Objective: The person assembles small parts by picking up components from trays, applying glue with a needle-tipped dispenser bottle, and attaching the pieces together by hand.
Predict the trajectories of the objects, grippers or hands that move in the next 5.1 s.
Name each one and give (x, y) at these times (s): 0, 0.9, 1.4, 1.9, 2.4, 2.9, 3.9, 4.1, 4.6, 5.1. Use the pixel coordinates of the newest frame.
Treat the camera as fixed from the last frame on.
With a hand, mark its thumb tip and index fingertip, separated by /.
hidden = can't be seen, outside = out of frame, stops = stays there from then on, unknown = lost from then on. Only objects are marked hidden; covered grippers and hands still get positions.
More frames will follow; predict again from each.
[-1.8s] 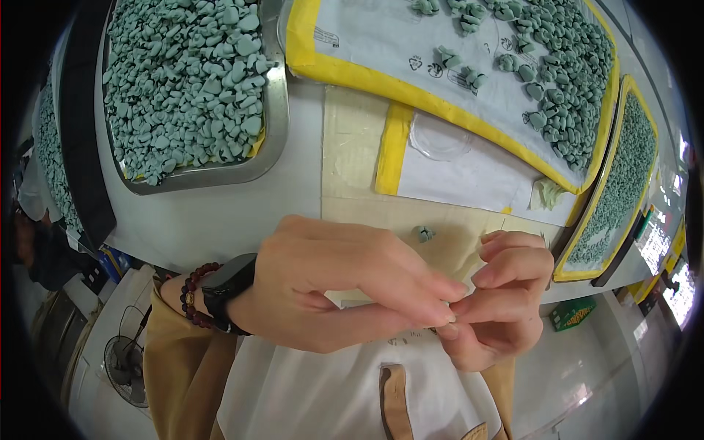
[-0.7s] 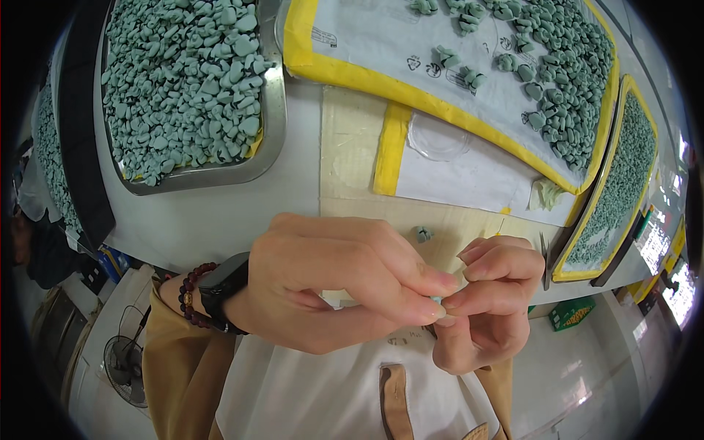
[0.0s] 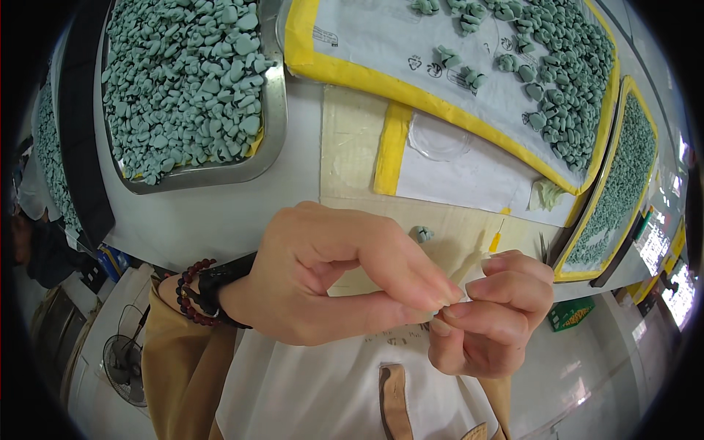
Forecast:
needle-tipped glue bottle: (471, 275) (471, 275) (471, 275) (471, 275) (471, 275) (471, 275) (471, 275) (471, 275) (476, 283) (481, 360)
green stone cluster: (435, 305) (434, 319) (436, 320) (438, 321) hidden hidden (409, 4) stops
green stone cluster: hidden hidden hidden hidden hidden hidden hidden (272, 280) (436, 282) (433, 293)
left hand: (401, 314)/(415, 309) (417, 326)/(425, 307) (416, 295)/(417, 304) (421, 317)/(424, 308) (417, 307)/(414, 315) (419, 310)/(419, 321) (156, 105)/(156, 81) (248, 267)/(235, 238) (404, 298)/(420, 270) (400, 301)/(434, 278)
right hand: (413, 311)/(450, 307) (421, 315)/(453, 301) (427, 300)/(451, 283) (427, 314)/(456, 303) (426, 309)/(446, 299) (428, 313)/(445, 304) (505, 294)/(524, 286) (502, 293)/(538, 261) (473, 308)/(467, 259) (417, 321)/(473, 355)

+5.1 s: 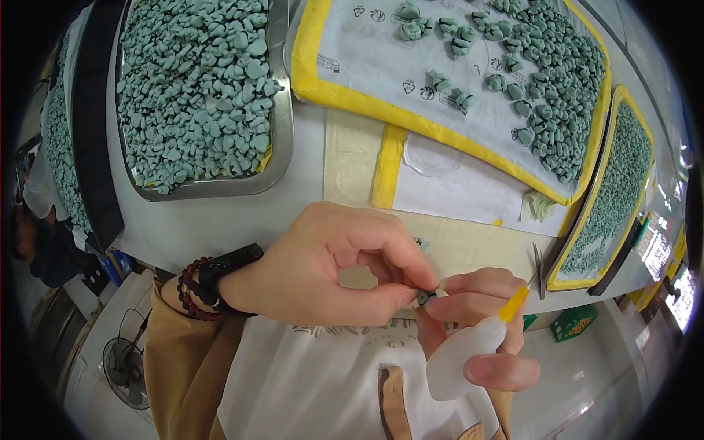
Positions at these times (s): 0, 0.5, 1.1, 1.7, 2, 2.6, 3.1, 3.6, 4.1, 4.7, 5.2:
needle-tipped glue bottle: (464, 355) (453, 369) (503, 376) (501, 373) (500, 372) (508, 375) (507, 373) (491, 374) (482, 317) (474, 268) (474, 268)
green stone cluster: (425, 297) (424, 301) (420, 298) (418, 294) (417, 291) (423, 287) (425, 285) (418, 287) (419, 286) (406, 281) (405, 282)
left hand: (395, 305)/(426, 284) (406, 311)/(437, 295) (395, 314)/(416, 291) (399, 302)/(421, 282) (401, 303)/(423, 276) (397, 312)/(425, 272) (401, 305)/(431, 269) (398, 307)/(423, 274) (396, 310)/(421, 276) (390, 299)/(416, 269) (389, 299)/(417, 269)
right hand: (410, 323)/(460, 354) (392, 355)/(467, 370) (468, 423)/(511, 357) (493, 424)/(479, 341) (492, 419)/(475, 338) (479, 383)/(493, 340) (481, 391)/(493, 346) (472, 407)/(473, 335) (482, 290)/(483, 282) (595, 263)/(602, 259) (593, 253)/(599, 251)

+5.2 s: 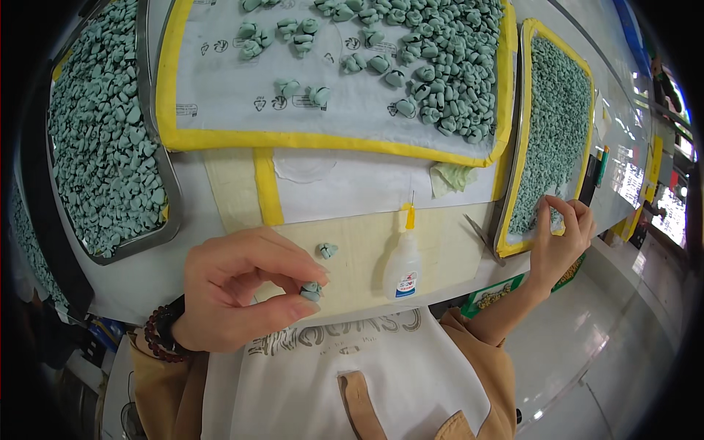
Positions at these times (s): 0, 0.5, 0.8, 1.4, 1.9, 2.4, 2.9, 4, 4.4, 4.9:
small green stone piece: hidden hidden hidden (336, 291) (331, 288) hidden hidden hidden (322, 297) (305, 293)
left hand: (303, 310)/(315, 277) (304, 315)/(316, 283) (310, 309)/(322, 279) (300, 302)/(313, 282) (301, 299)/(316, 279) (297, 292)/(311, 284) (293, 300)/(307, 291) (290, 304)/(296, 293) (292, 307)/(299, 293) (283, 306)/(277, 281)
right hand: (548, 204)/(554, 200) (549, 203)/(555, 199) (510, 266)/(534, 259) (356, 315)/(344, 289) (368, 297)/(347, 288) (360, 295)/(338, 290) (350, 312)/(341, 292) (336, 308)/(333, 290) (334, 308)/(335, 290) (341, 317)/(347, 302)

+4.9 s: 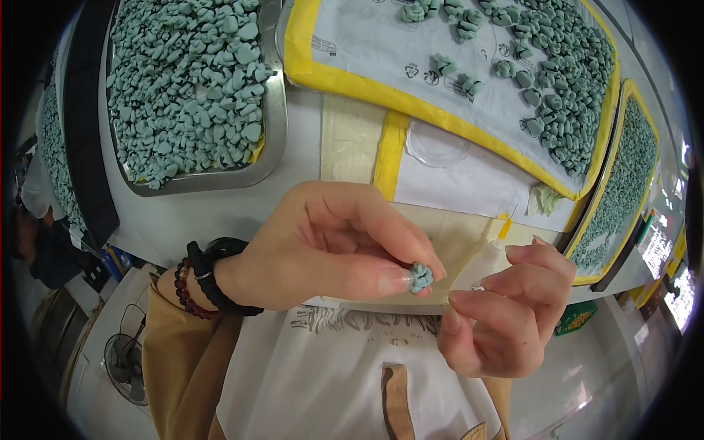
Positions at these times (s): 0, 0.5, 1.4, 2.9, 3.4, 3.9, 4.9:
needle-tipped glue bottle: (480, 269) (480, 269) (480, 269) (516, 376) (510, 374) (505, 375) (503, 367)
green stone cluster: (419, 277) (429, 102) outside stops
green stone cluster: hidden hidden hidden (434, 285) (434, 257) (438, 265) (438, 277)
left hand: (388, 289)/(400, 261) (386, 128)/(425, 97) (167, 142)/(166, 126) (410, 306)/(436, 281) (409, 268)/(439, 236) (405, 276)/(441, 245) (413, 291)/(443, 259)
right hand: (436, 309)/(457, 296) (452, 302)/(473, 292) (464, 284)/(474, 276) (465, 426)/(533, 361) (461, 424)/(513, 353) (466, 429)/(515, 345) (505, 408)/(475, 330)

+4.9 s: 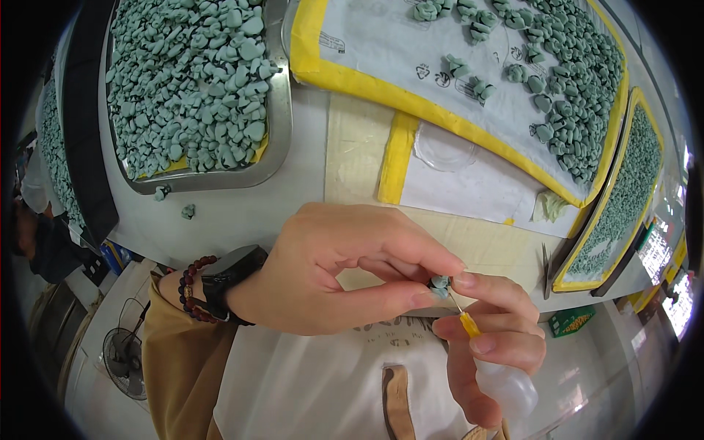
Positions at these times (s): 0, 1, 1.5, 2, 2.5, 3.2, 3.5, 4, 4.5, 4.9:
needle-tipped glue bottle: (502, 379) (502, 378) (503, 377) (514, 365) (472, 283) stops
green stone cluster: (440, 286) (439, 288) (440, 285) (441, 281) (415, 275) (415, 275) (415, 275) (415, 275) (436, 334) (435, 334)
right hand: (502, 419)/(475, 340) (488, 426)/(477, 337) (489, 422)/(483, 335) (500, 384)/(504, 327) (586, 278)/(597, 277) (595, 257)/(602, 253) (597, 256)/(603, 253) (594, 263)/(602, 262) (464, 348)/(461, 363) (456, 340)/(454, 358)

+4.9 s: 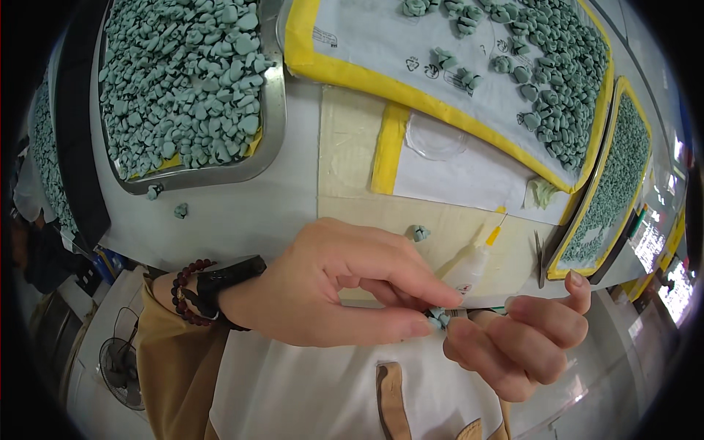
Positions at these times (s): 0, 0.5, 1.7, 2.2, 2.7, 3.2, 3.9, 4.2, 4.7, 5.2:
green stone cluster: (437, 319) (432, 291) hidden hidden hidden hidden hidden (429, 273) (428, 316) (520, 295)
small green stone piece: (444, 320) (438, 290) hidden hidden hidden hidden hidden (434, 272) hidden hidden
left hand: (407, 330)/(445, 299) (406, 303)/(447, 277) (387, 278)/(422, 276) (392, 275)/(418, 280) (390, 275)/(415, 276) (390, 287)/(420, 277) (388, 270)/(412, 268) (401, 282)/(431, 203) (405, 327)/(449, 192) (215, 265)/(184, 253)
right hand: (458, 324)/(457, 343) (455, 301)/(451, 308) (431, 281)/(448, 288) (432, 278)/(449, 287) (419, 281)/(441, 276) (418, 286)/(447, 272) (420, 278)/(445, 262) (421, 292)/(452, 264) (410, 324)/(431, 293) (506, 315)/(522, 293)

